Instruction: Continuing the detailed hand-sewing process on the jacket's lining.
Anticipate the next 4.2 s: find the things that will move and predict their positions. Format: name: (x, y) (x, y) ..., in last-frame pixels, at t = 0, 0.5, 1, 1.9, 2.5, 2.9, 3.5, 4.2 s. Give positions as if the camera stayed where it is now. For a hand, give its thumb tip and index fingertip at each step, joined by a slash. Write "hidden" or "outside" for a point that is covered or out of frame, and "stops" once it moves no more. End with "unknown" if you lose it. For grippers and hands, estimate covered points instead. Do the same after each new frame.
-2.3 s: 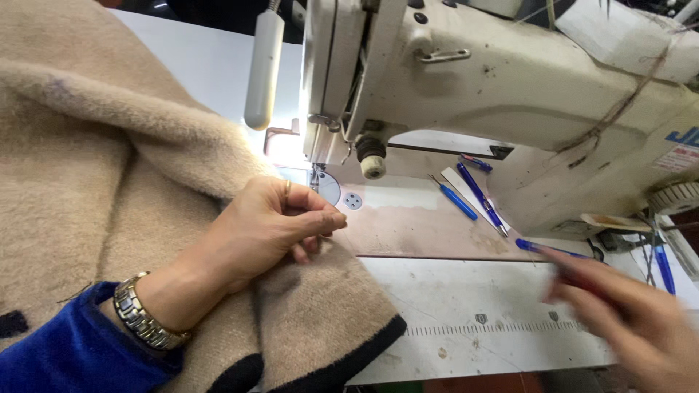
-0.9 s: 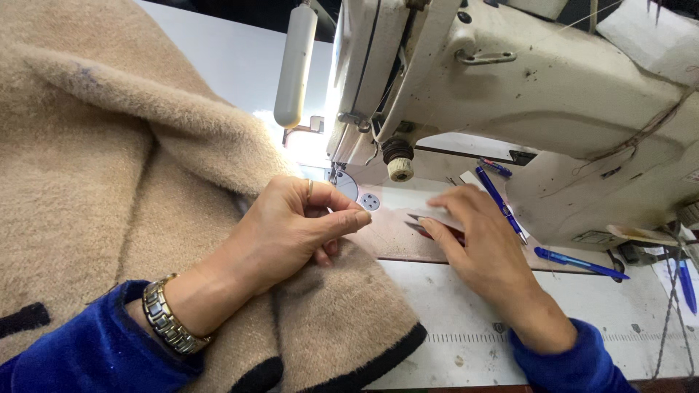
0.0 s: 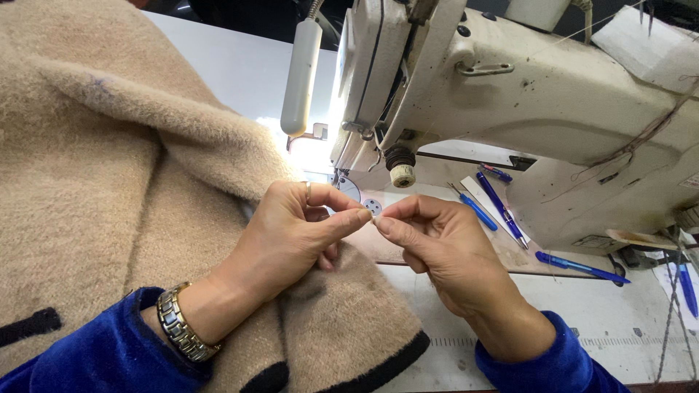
hand sewing needle: (372, 219) (359, 209) (346, 199) (352, 201) stops
thin beige thread: (376, 221) hidden hidden hidden (360, 202) stops
left hand: (369, 213)/(364, 224) (355, 213)/(372, 202) (352, 200)/(349, 186) (356, 223)/(365, 210) (360, 204)/(354, 222) (351, 196)/(358, 213) (352, 208)/(349, 210) (355, 213)/(355, 216)

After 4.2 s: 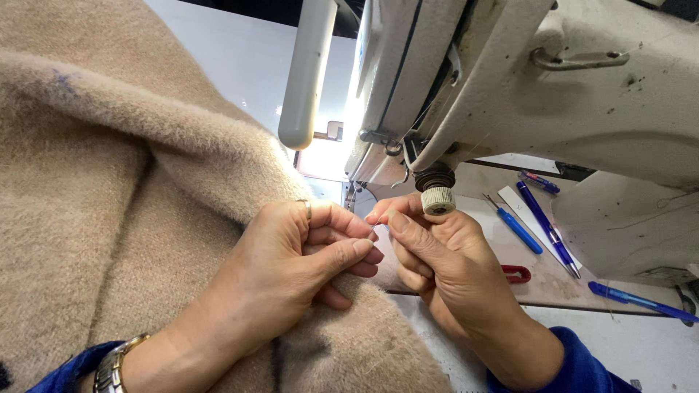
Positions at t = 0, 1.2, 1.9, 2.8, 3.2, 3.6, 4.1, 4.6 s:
hand sewing needle: (371, 231) (374, 232) (375, 233) (380, 234) (381, 237) (380, 238) (379, 240) (421, 272)
left hand: (374, 243)/(373, 245) (376, 244)/(379, 244) (376, 245)/(378, 246) (377, 252)/(378, 241) (385, 244)/(375, 221) (375, 239)/(381, 238) (388, 253)/(380, 222) (373, 232)/(365, 248)
right hand: (391, 217)/(375, 221) (389, 219)/(379, 222) (390, 222)/(381, 224) (386, 236)/(399, 234) (383, 244)/(393, 242) (377, 247)/(393, 242) (382, 247)/(397, 246) (385, 255)/(387, 253)

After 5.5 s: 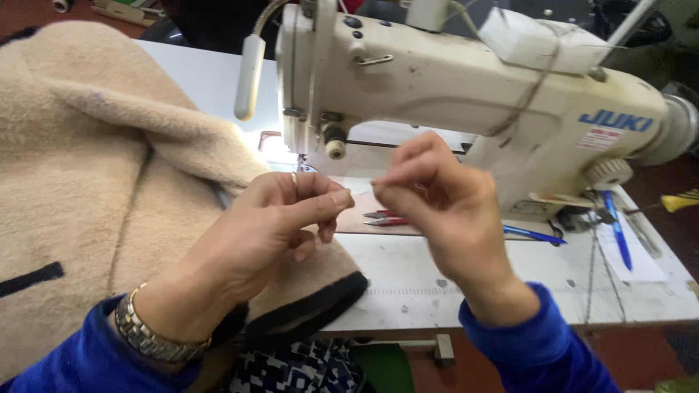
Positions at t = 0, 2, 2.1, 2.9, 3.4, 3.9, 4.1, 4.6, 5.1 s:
beige fleece jacket with black trim: (120, 186) (120, 186) (120, 186) (103, 227) (108, 232) stops
hand sewing needle: (365, 191) hidden hidden (322, 289) (299, 272) (302, 273) (308, 272) (301, 277) (309, 277)
thin beige thread: (362, 193) hidden hidden hidden (408, 303) (420, 303) (425, 302) (416, 312) (407, 281)
left hand: (351, 197)/(337, 212) (354, 360)/(365, 353) (347, 353)/(353, 321) (262, 297)/(239, 261) (258, 289)/(225, 256) (259, 289)/(226, 260) (257, 289)/(229, 259) (268, 291)/(237, 259) (281, 291)/(241, 256)

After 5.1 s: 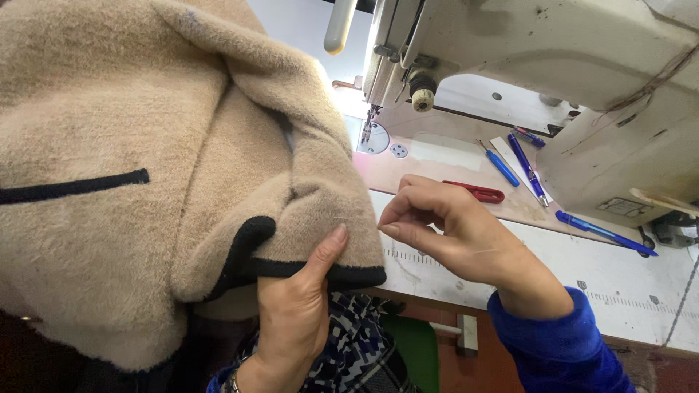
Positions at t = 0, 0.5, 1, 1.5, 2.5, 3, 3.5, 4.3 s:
beige fleece jacket with black trim: (178, 164) (175, 163) (173, 164) (163, 168) (159, 173) (165, 171) (172, 172) (176, 172)
hand sewing needle: (372, 227) (366, 224) (367, 225) (357, 224) (346, 231) hidden hidden (395, 234)
thin beige thread: (481, 251) (483, 268) (487, 289) (491, 314) (464, 301) hidden hidden (531, 309)
left hand: (343, 235)/(306, 195) (345, 232)/(320, 195) (347, 235)/(321, 201) (357, 235)/(323, 196) (356, 246)/(333, 213) (320, 240)/(307, 207) (321, 238)/(304, 204) (317, 240)/(296, 201)
right hand: (385, 228)/(385, 234) (375, 227)/(374, 227) (377, 228)/(378, 231) (375, 229)/(369, 226) (355, 228)/(361, 228) (694, 95)/(650, 106) outside (411, 241)/(410, 244)

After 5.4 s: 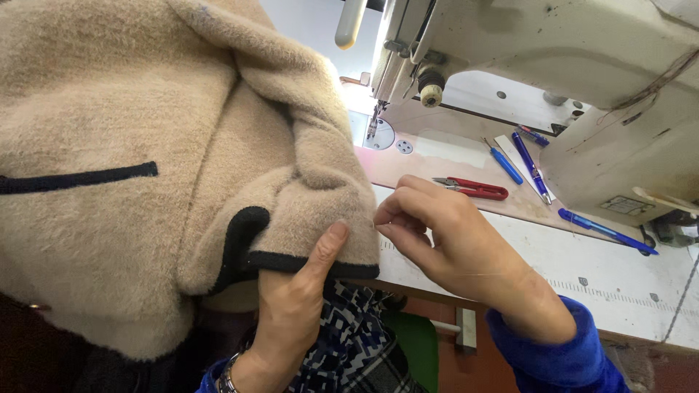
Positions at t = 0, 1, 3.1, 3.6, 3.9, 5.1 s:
hand sewing needle: (370, 225) (374, 227) hidden (370, 226) (367, 226) (355, 226)
thin beige thread: (497, 275) hidden hidden (519, 292) (512, 292) (470, 248)
left hand: (346, 229)/(319, 191) (340, 233)/(328, 196) (304, 235)/(300, 205) (322, 242)/(290, 209) (326, 244)/(297, 211) (331, 233)/(318, 197)
right hand: (384, 226)/(383, 229) (383, 229)/(384, 233) (567, 129)/(575, 130) (394, 229)/(394, 236) (387, 226)/(386, 232) (365, 230)/(368, 234)

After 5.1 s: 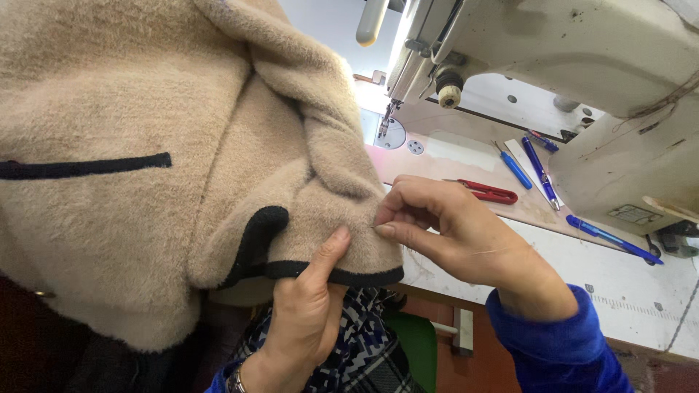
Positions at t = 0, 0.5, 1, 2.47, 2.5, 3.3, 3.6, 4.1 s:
red thread snips: (484, 192) (484, 192) (484, 192) (484, 192) (484, 192) (471, 187) (487, 167) (393, 234)
hand sewing needle: (369, 226) (346, 221) hidden (659, 211) (650, 218) hidden hidden hidden
thin beige thread: (486, 252) hidden hidden hidden hidden (281, 141) (262, 141) (253, 136)
left hand: (345, 232)/(331, 194) (354, 231)/(339, 194) (384, 231)/(374, 207) (568, 262)/(597, 179) (604, 262)/(638, 177) outside outside outside
right hand: (379, 229)/(382, 234) (381, 227)/(387, 232) (382, 214)/(384, 216) (696, 187)/outside (688, 196)/outside (488, 207)/(473, 189) (502, 189)/(475, 167) (379, 240)/(381, 221)

